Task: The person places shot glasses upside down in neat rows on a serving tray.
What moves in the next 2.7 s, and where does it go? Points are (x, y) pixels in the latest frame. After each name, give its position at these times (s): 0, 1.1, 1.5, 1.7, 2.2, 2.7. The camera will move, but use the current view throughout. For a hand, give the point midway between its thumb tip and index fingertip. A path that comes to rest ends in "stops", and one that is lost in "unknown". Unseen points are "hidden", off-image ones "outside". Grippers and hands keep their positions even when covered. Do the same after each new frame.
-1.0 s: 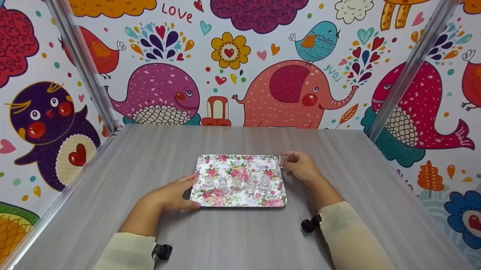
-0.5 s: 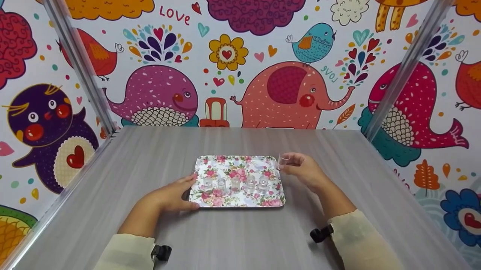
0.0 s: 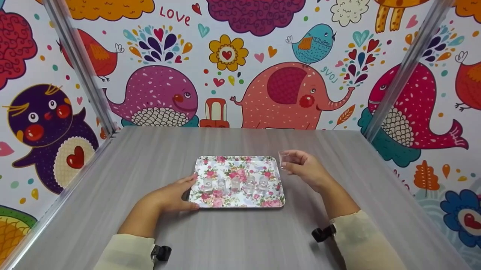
clear shot glass: (283, 158) (282, 163) (278, 175) (277, 179) (275, 184) (276, 184)
right hand: (280, 163) (279, 166) (276, 178) (275, 183) (271, 187) (272, 185)

